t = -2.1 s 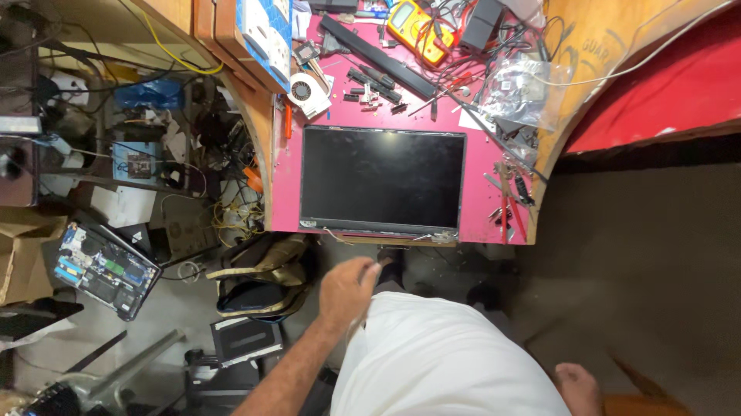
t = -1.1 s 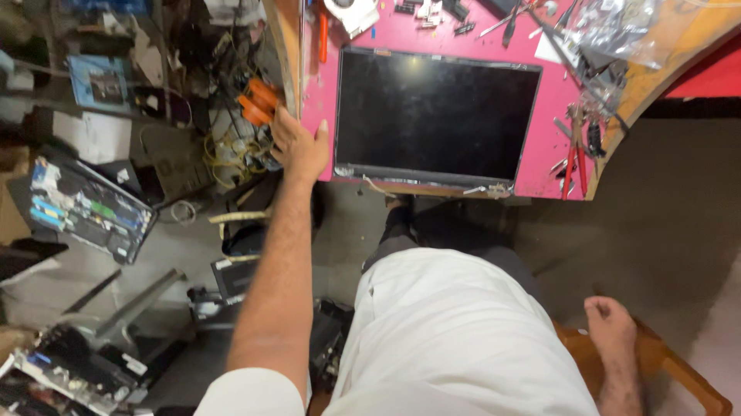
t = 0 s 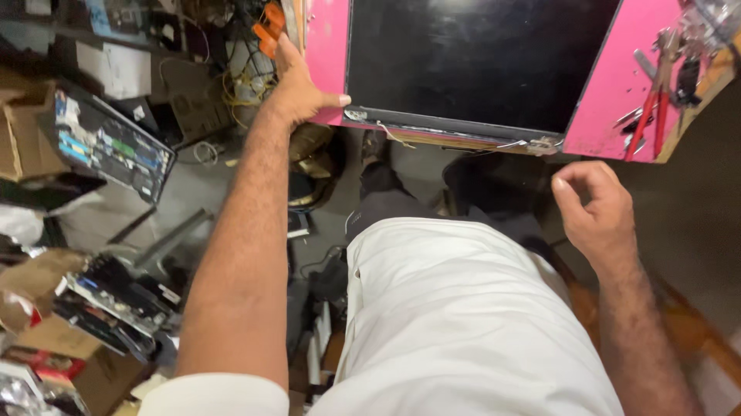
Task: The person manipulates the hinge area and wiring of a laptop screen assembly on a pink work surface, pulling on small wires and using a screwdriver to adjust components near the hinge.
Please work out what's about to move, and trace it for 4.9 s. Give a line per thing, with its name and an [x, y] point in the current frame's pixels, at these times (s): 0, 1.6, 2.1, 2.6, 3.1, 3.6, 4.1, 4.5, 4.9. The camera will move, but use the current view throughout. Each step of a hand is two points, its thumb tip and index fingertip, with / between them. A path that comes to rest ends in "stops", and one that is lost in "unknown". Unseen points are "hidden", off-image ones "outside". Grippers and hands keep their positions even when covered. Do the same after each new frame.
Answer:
thin laptop screen cable: [394, 136] hidden hidden [367, 101] [378, 108] stops
left hand: [348, 102]/[274, 35] [354, 93]/[326, 46] [353, 90]/[326, 62] [352, 91]/[322, 42] [351, 86]/[283, 5] [300, 43]/outside outside outside outside
right hand: [559, 182]/[562, 177] [352, 97]/[349, 94] [350, 94]/[342, 91] [360, 100]/[359, 97] [468, 178]/[458, 180] [527, 187]/[522, 174] [635, 227]/[603, 216] [565, 275]/[549, 269] [564, 274]/[551, 270]

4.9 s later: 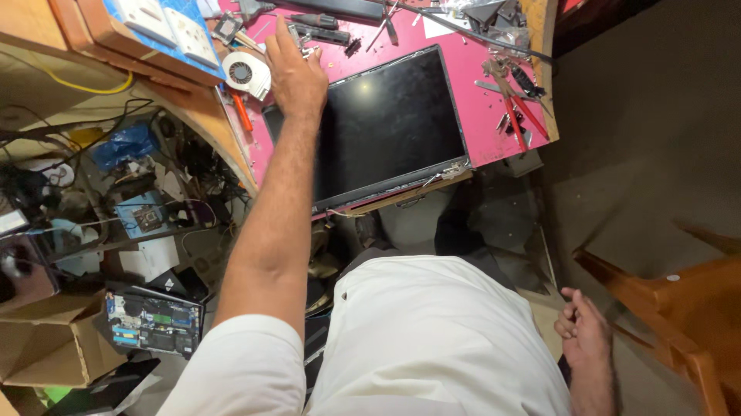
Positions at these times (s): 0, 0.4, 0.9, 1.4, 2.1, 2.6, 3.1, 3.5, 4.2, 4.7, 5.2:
small silver metal laptop hinge: [304, 42] [300, 194] [321, 298] [320, 276] [318, 251] [309, 252] [294, 243] [300, 238] stops
thin laptop screen cable: [342, 213] [342, 213] [342, 213] [342, 213] hidden hidden [341, 235] [340, 238] hidden hidden hidden
left hand: [319, 54]/[276, 16] [318, 195]/[268, 166] [327, 304]/[306, 294] [318, 302]/[305, 289] [321, 260]/[315, 243] [300, 265]/[294, 258] [296, 260]/[292, 249] [299, 255]/[297, 243] [300, 256]/[297, 243] [303, 252]/[296, 242] [307, 250]/[296, 239]
right hand: [579, 293]/[566, 293] [517, 235]/[507, 234] [327, 281]/[324, 283] [321, 275]/[319, 274] [318, 237]/[319, 235] [318, 238]/[317, 236] [337, 236]/[333, 233] [334, 240]/[331, 232] [323, 242]/[315, 237] [319, 241]/[312, 237] [316, 237]/[310, 234]

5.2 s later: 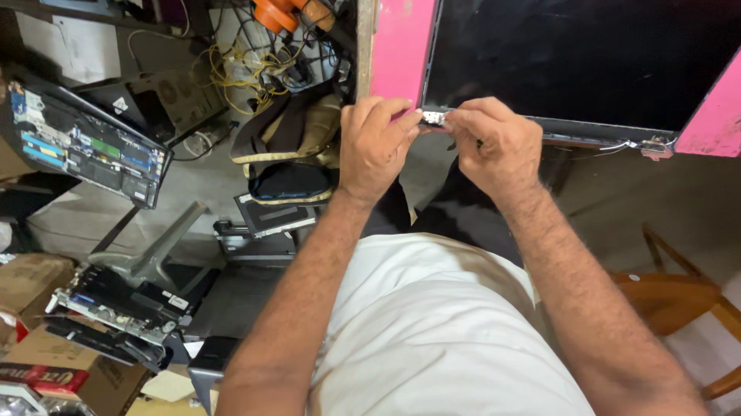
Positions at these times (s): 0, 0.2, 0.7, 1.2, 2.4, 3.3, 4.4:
left hand: [420, 133]/[420, 112] [421, 132]/[419, 116] [422, 133]/[416, 122] [423, 134]/[415, 116] [419, 123]/[413, 115] [423, 117]/[416, 117] [420, 125]/[415, 114]
right hand: [450, 122]/[451, 116] [450, 123]/[451, 117] [448, 122]/[447, 119] [445, 123]/[447, 118] [437, 131]/[441, 129] [443, 136]/[457, 117] [451, 118]/[453, 117]

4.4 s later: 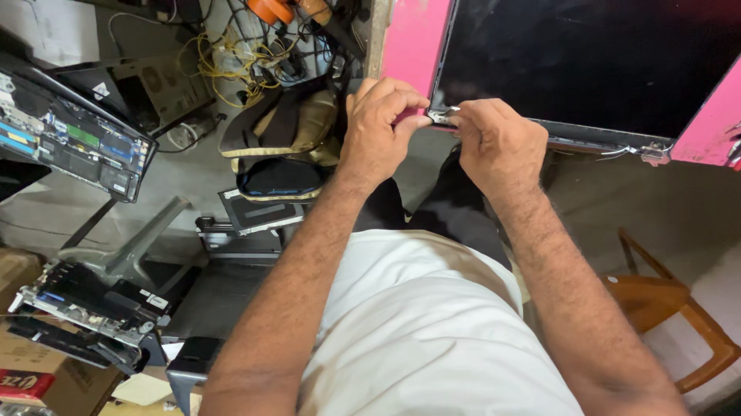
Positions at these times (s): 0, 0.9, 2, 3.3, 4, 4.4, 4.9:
small silver metal laptop hinge: [440, 117] [440, 119] [443, 113] [425, 178] [419, 99] [435, 87] [441, 81]
left hand: [427, 120]/[423, 108] [434, 122]/[425, 111] [437, 114]/[432, 109] [410, 181]/[421, 165] [416, 103]/[412, 86] [431, 95]/[429, 75] [431, 85]/[431, 69]
right hand: [459, 114]/[462, 112] [455, 117]/[462, 122] [461, 114]/[471, 124] [436, 186]/[436, 179] [439, 131]/[461, 121] [443, 121]/[462, 119] [447, 108]/[448, 107]

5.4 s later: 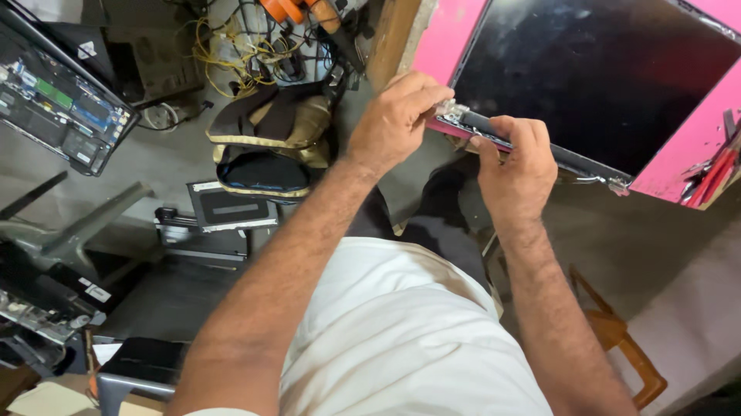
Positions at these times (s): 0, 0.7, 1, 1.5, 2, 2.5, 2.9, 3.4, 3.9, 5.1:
small silver metal laptop hinge: [450, 111] [460, 129] [460, 122] [451, 122] [448, 121] [453, 119] [451, 121] [451, 125] [449, 126] [465, 131]
thin laptop screen cable: [477, 136] hidden hidden hidden hidden hidden hidden hidden hidden [497, 141]
left hand: [432, 109]/[449, 93] [449, 122]/[464, 114] [451, 125]/[464, 100] [441, 129]/[438, 110] [442, 130]/[441, 113] [445, 128]/[445, 118] [445, 133]/[444, 120] [441, 133]/[444, 123] [440, 133]/[443, 123] [446, 132]/[458, 119]
right hand: [472, 138]/[491, 123] [467, 138]/[473, 126] [470, 136]/[469, 130] [469, 135]/[465, 129] [460, 136]/[459, 129] [458, 136]/[459, 128] [461, 137]/[458, 128] [460, 143]/[456, 136] [453, 145]/[454, 136] [486, 156]/[498, 149]

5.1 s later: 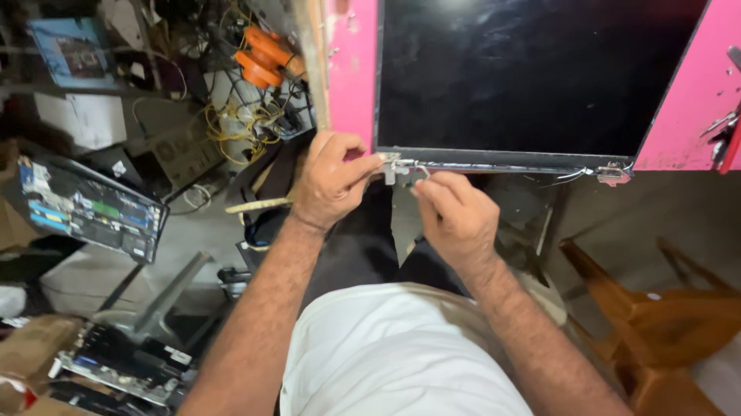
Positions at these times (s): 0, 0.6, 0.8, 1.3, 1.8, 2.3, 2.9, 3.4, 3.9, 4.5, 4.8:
left hand: [376, 171]/[377, 159] [357, 179]/[379, 161] [357, 181]/[379, 163] [362, 179]/[378, 161] [370, 182]/[382, 165] [367, 185]/[377, 172] [371, 179]/[377, 165] [376, 177]/[374, 161] [370, 182]/[377, 165] stops
right hand: [416, 188]/[419, 181] [418, 179]/[429, 172] [418, 180]/[431, 168] [410, 177]/[424, 157] [397, 182]/[400, 163] [395, 183]/[392, 171] [400, 182]/[390, 175] [402, 180]/[391, 171] [405, 181]/[394, 174] [408, 190]/[394, 176] [402, 186]/[392, 175]

